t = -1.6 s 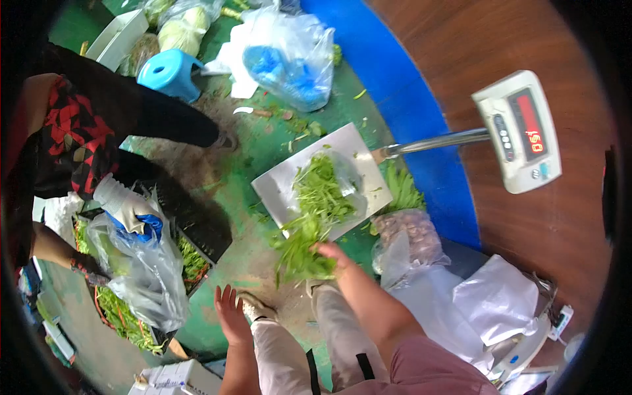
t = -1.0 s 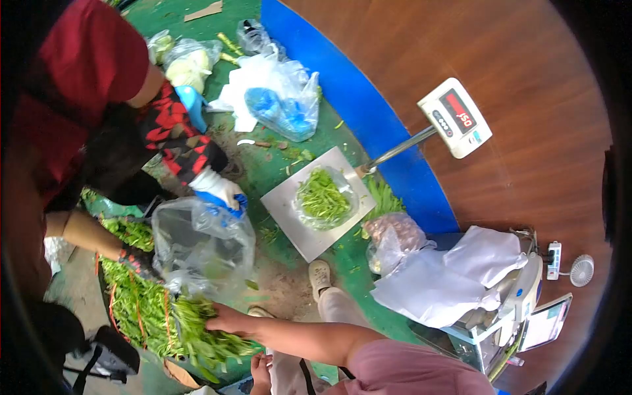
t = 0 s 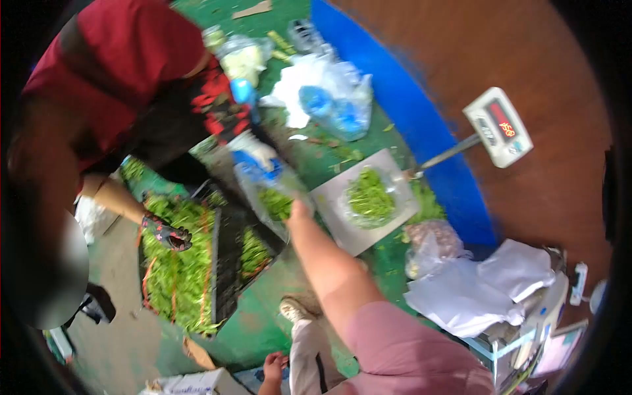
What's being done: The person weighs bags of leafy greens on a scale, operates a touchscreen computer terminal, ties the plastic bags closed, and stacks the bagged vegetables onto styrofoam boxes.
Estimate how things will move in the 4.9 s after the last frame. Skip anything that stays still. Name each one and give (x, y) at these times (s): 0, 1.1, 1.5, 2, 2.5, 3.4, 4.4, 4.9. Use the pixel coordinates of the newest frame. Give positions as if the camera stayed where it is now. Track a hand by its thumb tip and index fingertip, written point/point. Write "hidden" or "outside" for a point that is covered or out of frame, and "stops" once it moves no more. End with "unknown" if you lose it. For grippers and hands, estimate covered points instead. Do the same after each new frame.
clear bag of leafy greens: (372, 197) (372, 197) (372, 197) (372, 197) (372, 197) (372, 197) (372, 197) (392, 193)
left hand: (280, 357)/(280, 354) (378, 352)/(371, 347) (436, 373)/(435, 369) (409, 378)/(405, 372) (441, 379)/(438, 371) (424, 363)/(423, 358) (350, 209)/(342, 214) (373, 211)/(375, 215)
right hand: (291, 193)/(290, 196) (520, 390)/(524, 387) unknown

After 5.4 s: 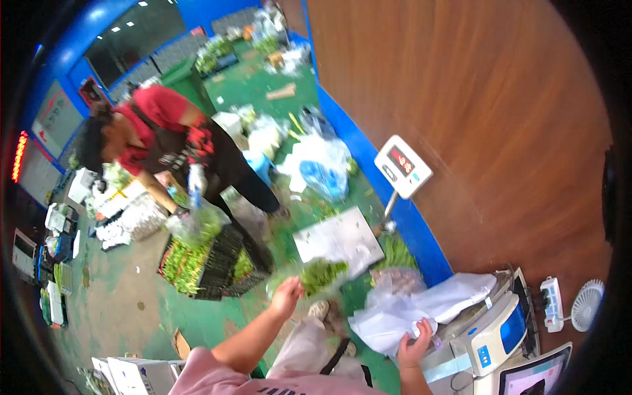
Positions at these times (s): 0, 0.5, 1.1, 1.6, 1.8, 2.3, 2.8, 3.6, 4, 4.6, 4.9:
clear bag of leafy greens: (318, 276) (297, 380) outside outside outside outside outside outside outside outside outside
small white label sticker: hidden hidden hidden hidden hidden hidden hidden outside (466, 370) hidden hidden
left hand: (295, 279)/(297, 286) (234, 373)/(234, 380) (233, 379)/(241, 381) outside outside outside outside outside outside outside outside
right hand: (406, 336)/(421, 324) (364, 373)/(368, 371) outside outside outside outside outside outside (465, 355)/(462, 356) outside outside

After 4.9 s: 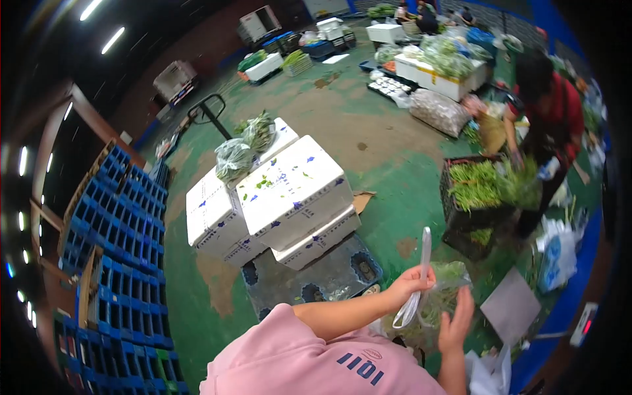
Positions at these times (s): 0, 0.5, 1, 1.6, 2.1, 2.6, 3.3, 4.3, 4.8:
clear bag of leafy greens: (440, 294) (322, 213) (305, 193) (266, 128) (275, 134) hidden hidden hidden hidden
small white label sticker: hidden hidden (312, 164) (273, 124) (278, 135) hidden hidden hidden hidden
left hand: (432, 284)/(432, 281) (332, 209)/(332, 209) (294, 176)/(294, 175) (265, 129)/(266, 123) (272, 142)/(268, 131) (364, 228)/(370, 221) (509, 375)/(511, 375) unknown
right hand: (446, 313)/(463, 293) (385, 271)/(392, 265) (369, 233)/(371, 236) (428, 243)/(428, 247) (431, 255)/(431, 259) (412, 336)/(412, 338) outside unknown

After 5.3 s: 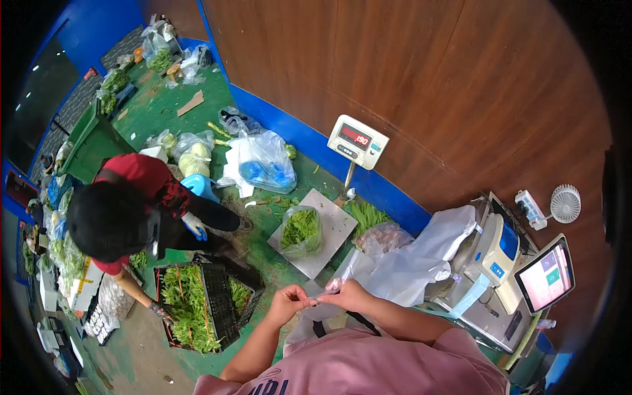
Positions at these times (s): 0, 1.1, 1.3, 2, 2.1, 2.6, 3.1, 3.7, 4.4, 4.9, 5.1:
thin translucent plastic bag: (321, 296) (188, 282) stops
left hand: (312, 302)/(307, 301) (256, 254)/(253, 256) (292, 263)/(287, 264) (382, 320)/(378, 314) (390, 321)/(386, 315) (360, 318)/(354, 315) (377, 316)/(373, 312) (356, 314)/(351, 311) (308, 242)/(302, 243) (299, 243)/(301, 246) (295, 241)/(294, 241)
right hand: (323, 301)/(326, 297) (519, 298)/(522, 294) (542, 303)/(547, 298) (540, 298)/(544, 294) (540, 295)/(545, 291) (536, 307)/(540, 305) (536, 304)/(540, 301) (510, 289)/(513, 286) (443, 267)/(447, 262) stops

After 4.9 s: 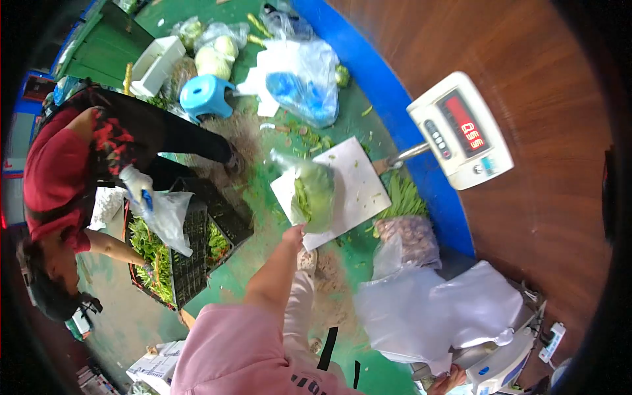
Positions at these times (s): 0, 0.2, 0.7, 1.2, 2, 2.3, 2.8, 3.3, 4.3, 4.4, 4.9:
clear bag of leafy greens: (311, 195) (294, 221) (287, 367) outside outside outside outside outside outside outside outside
small white label sticker: hidden hidden hidden hidden hidden hidden hidden hidden outside (467, 383) outside
left hand: (303, 224)/(304, 228) (291, 244)/(290, 243) outside outside outside outside outside outside outside outside outside
right hand: (446, 371)/(454, 365) (446, 379)/(455, 373) (322, 368)/(338, 347) outside outside outside outside unknown

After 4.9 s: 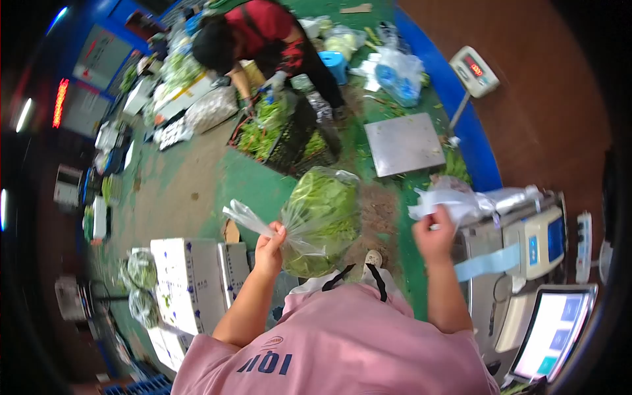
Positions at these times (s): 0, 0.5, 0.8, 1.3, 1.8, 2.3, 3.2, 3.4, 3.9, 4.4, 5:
clear bag of leafy greens: (320, 219) (244, 274) (205, 282) (186, 314) (209, 359) (205, 376) (141, 334) (141, 334) hidden hidden hidden
small white label sticker: (434, 226) (240, 269) (179, 274) (161, 309) (186, 355) hidden hidden hidden hidden hidden hidden
thin translucent plastic bag: hidden hidden hidden hidden hidden hidden hidden hidden (418, 222) (450, 181) (406, 105)
left hand: (282, 230)/(281, 234) (211, 275)/(214, 279) (180, 284)/(185, 289) (172, 320)/(175, 320) (194, 369)/(196, 370) (182, 391)/(184, 389) (138, 341)/(139, 336) (154, 339)/(157, 335) (221, 287)/(223, 286) (282, 220)/(284, 221) (378, 102)/(380, 105)
right hand: (425, 218)/(430, 217) (237, 271)/(225, 244) (226, 256)/(239, 247) (243, 254)/(246, 253) (239, 246)/(240, 245) (270, 234)/(271, 236) (219, 294)/(222, 294) (254, 303)/(257, 303) (338, 301)/(344, 298) (467, 191)/(469, 189) (376, 67)/(373, 70)

